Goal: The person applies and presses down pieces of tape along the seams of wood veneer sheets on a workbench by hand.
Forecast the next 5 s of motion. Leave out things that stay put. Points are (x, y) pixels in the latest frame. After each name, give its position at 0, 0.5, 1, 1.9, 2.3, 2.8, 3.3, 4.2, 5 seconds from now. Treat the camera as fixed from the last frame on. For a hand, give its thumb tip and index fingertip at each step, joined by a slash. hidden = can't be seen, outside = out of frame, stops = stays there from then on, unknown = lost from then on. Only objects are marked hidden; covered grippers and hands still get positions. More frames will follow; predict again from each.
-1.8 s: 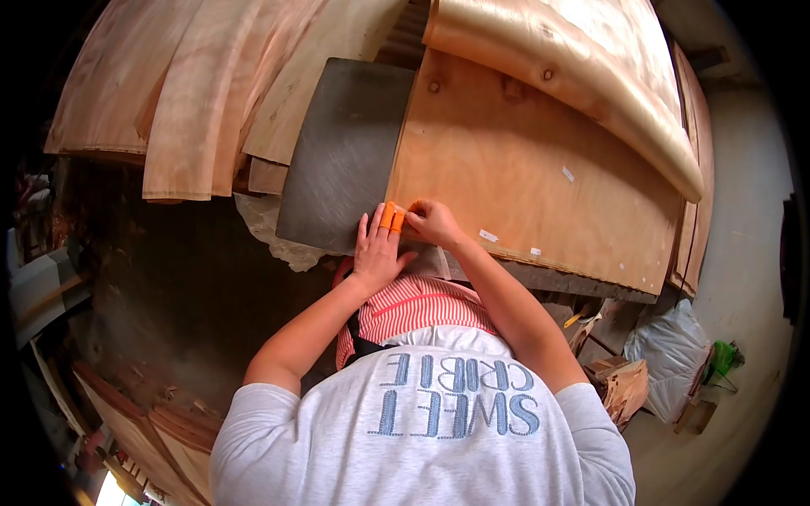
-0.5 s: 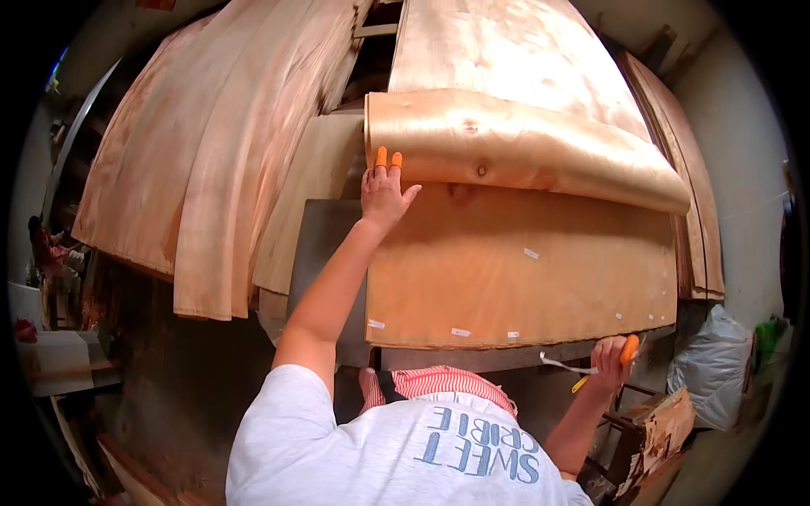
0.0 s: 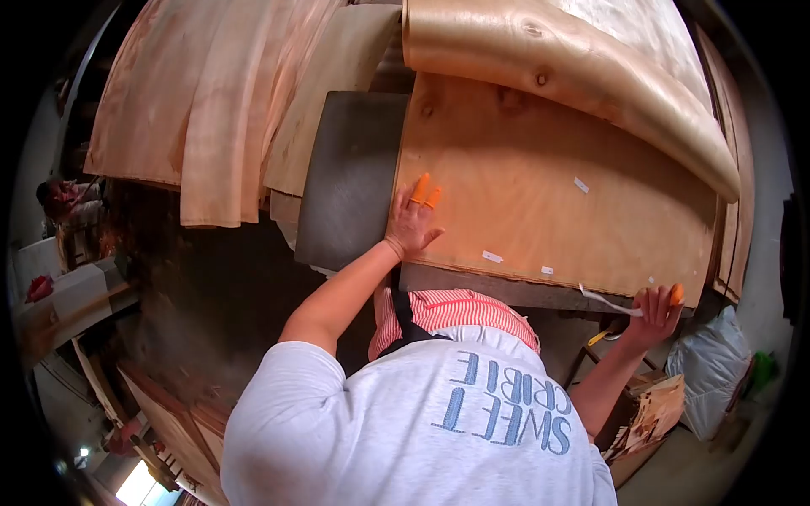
white paper tape strip: (613, 305) (622, 302) (616, 319) (659, 337) (633, 319) (582, 324) (536, 288) (521, 300) (524, 303)
thin wood veneer sheet: (576, 70) (576, 70) (596, 72) (611, 106) (628, 173) (616, 220) (577, 208) (551, 182) (551, 182)
left hand: (445, 230)/(435, 190) (451, 64)/(425, 15) (470, 62)/(479, 37) (494, 58)/(471, 27) (486, 179)/(459, 163) (517, 290)/(508, 268) (487, 312)/(493, 276) (497, 304)/(494, 267) (497, 299)/(494, 261)
right hand: (685, 300)/(674, 303) (676, 302)/(673, 294) (676, 319)/(660, 327) (661, 348)/(663, 338) (635, 333)/(632, 327) (590, 335)/(582, 330) (539, 293)/(536, 291) (499, 257)/(500, 256) (505, 266)/(502, 264)

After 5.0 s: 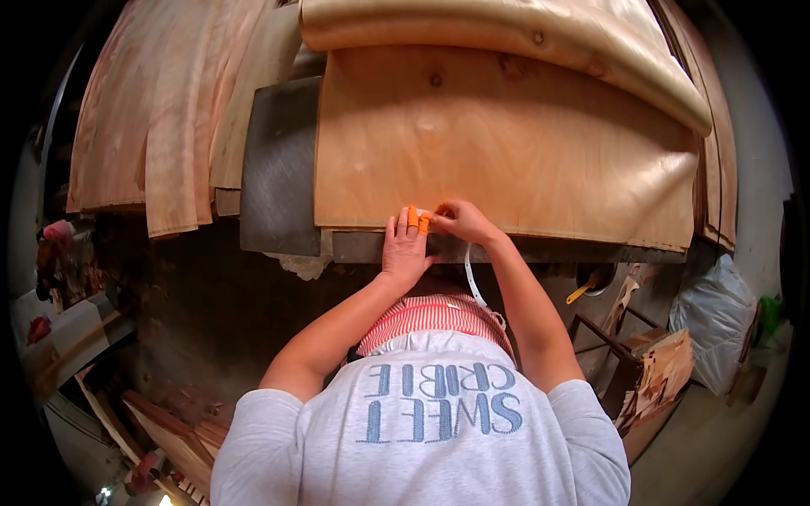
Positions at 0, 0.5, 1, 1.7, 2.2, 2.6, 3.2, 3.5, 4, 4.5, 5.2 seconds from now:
white paper tape strip: (467, 257) (453, 183) (374, 208) (414, 180) (573, 273) (578, 230) (570, 229) (571, 230) (579, 230) (620, 162) (584, 122)
left hand: (436, 257)/(423, 216) (432, 260)/(423, 217) (381, 243)/(356, 211) (385, 247)/(362, 207) (434, 232)/(426, 199) (560, 259)/(555, 226) (576, 268)/(572, 236) (578, 267)/(572, 235) (571, 263)/(570, 230) (584, 248)/(572, 221) (596, 163)/(579, 131)
right hand: (436, 219)/(436, 219) (460, 184)/(463, 187) (376, 208)/(380, 209) (424, 178)/(427, 181) (580, 280)/(576, 278) (586, 230)/(582, 229) (575, 229)/(574, 230) (574, 229)/(573, 229) (585, 231)/(582, 229) (627, 166)/(621, 168) (590, 124)/(586, 125)

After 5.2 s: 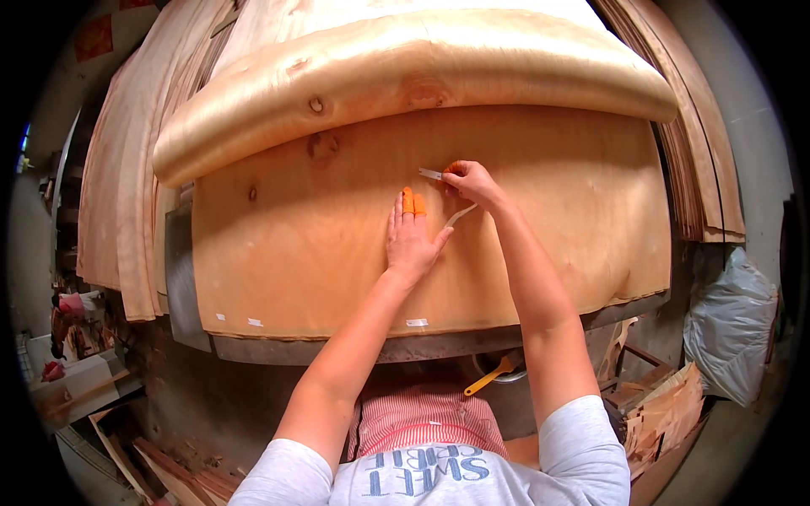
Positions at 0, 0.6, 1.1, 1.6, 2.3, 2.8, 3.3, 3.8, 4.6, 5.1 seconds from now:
white paper tape strip: (437, 176) (452, 180) (530, 212) hidden hidden hidden (646, 387) (673, 342) (688, 279) (651, 277)
left hand: (449, 231)/(416, 196) (455, 214)/(432, 175) (454, 226)/(432, 193) unknown
right hand: (444, 175)/(444, 178) (465, 182)/(463, 179) (529, 215)/(523, 223) unknown

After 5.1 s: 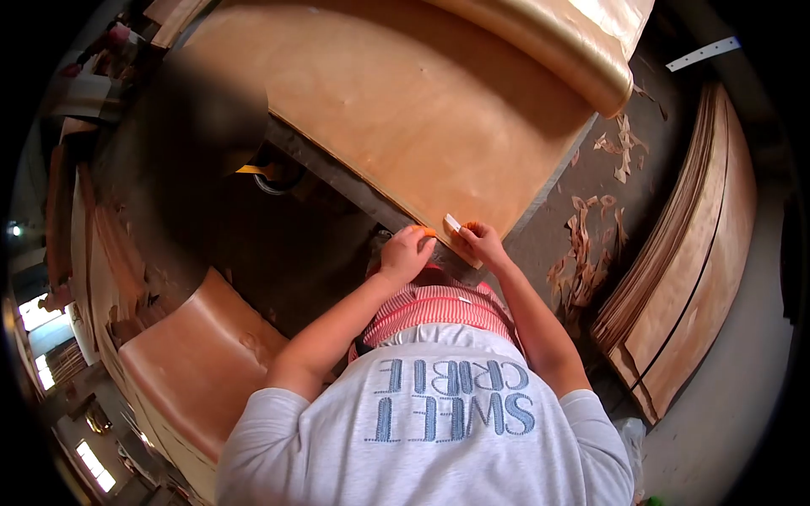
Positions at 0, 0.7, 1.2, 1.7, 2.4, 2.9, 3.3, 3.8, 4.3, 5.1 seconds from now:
white paper tape strip: (453, 224) (457, 219) (463, 225) (425, 186) (363, 129) (382, 149) (404, 153) (438, 160) (436, 193) (272, 187)
left hand: (435, 243)/(429, 235) (448, 255)/(438, 217) (462, 262)/(456, 222) (456, 264)/(453, 222) (365, 161)/(343, 131) (359, 157)/(366, 139) (372, 160)/(372, 145) (391, 163)/(384, 162) (425, 180)/(420, 177) (270, 190)/(271, 195)
right hand: (460, 227)/(458, 232) (464, 223)/(462, 228) (463, 224)/(465, 228) (501, 219)/(503, 221) (375, 138)/(376, 145) (385, 152)/(389, 160) (415, 143)/(421, 145) (427, 167)/(430, 172) (431, 187)/(430, 190) (425, 195)/(420, 195)

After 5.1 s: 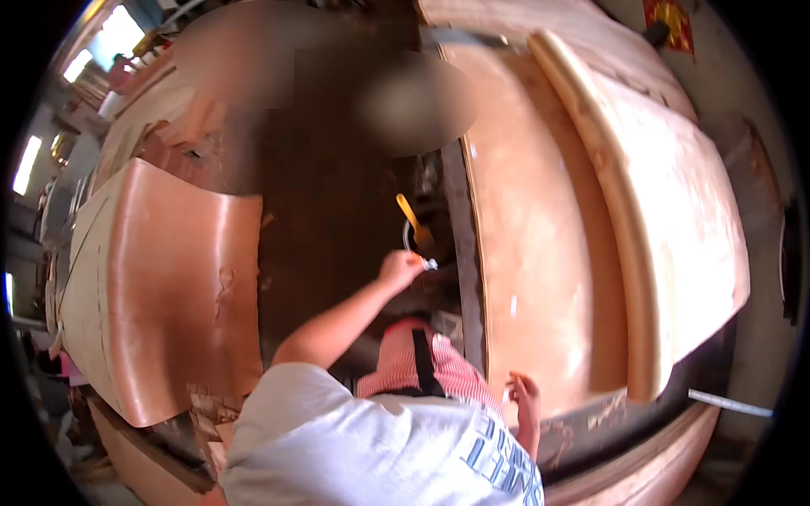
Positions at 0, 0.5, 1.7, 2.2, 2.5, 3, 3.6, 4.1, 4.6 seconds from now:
white paper tape strip: (429, 264) (425, 240) hidden (508, 288) (540, 341) (543, 348) (536, 354) (554, 368) (593, 401)
left hand: (427, 266)/(421, 267) (422, 239)/(419, 242) (425, 222)/(421, 223) (508, 291)/(497, 288) (544, 346)/(539, 341) (543, 341)/(542, 326) (541, 338)/(541, 335) (550, 317)/(546, 315) (637, 327)/(649, 308)
right hand: (517, 380)/(512, 375) (512, 375)/(507, 371) (517, 373)/(512, 369) (525, 357)/(529, 346) (537, 357)/(545, 346) (537, 360)/(532, 360) (532, 362)/(526, 361) (546, 379)/(544, 376) (584, 406)/(582, 403)

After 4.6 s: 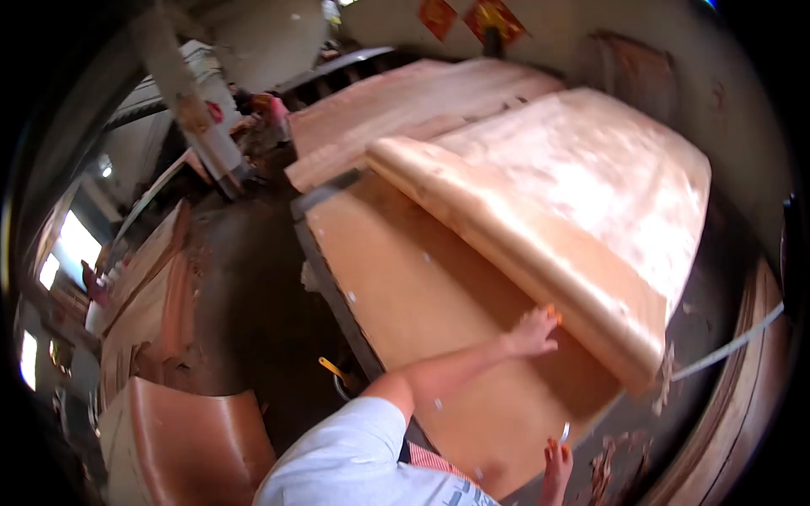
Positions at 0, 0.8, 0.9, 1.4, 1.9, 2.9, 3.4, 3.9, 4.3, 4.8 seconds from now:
white paper tape strip: (564, 434) (639, 421) (646, 411) (624, 415) (553, 479) (507, 481) (474, 456) (458, 405) (436, 321) (446, 332)
thin wood veneer sheet: (525, 240) (542, 269) (537, 270) (532, 260) (500, 295) (443, 335) (421, 313) stops
left hand: (552, 348)/(556, 321) (557, 348)/(581, 322) (548, 362)/(570, 336) (585, 315)/(584, 294) (572, 318)/(569, 289) (426, 421)/(435, 396) (417, 389)/(419, 368) (424, 337)/(419, 316) (419, 332)/(419, 315) (430, 330)/(433, 323)
right hand: (555, 444)/(555, 442) (628, 430)/(629, 428) (634, 422)/(636, 420) (615, 429)/(617, 424) (553, 490)/(557, 483) (510, 489)/(506, 489) (475, 463)/(473, 464) (458, 404)/(456, 407) (439, 326)/(437, 331) (445, 333)/(447, 337)

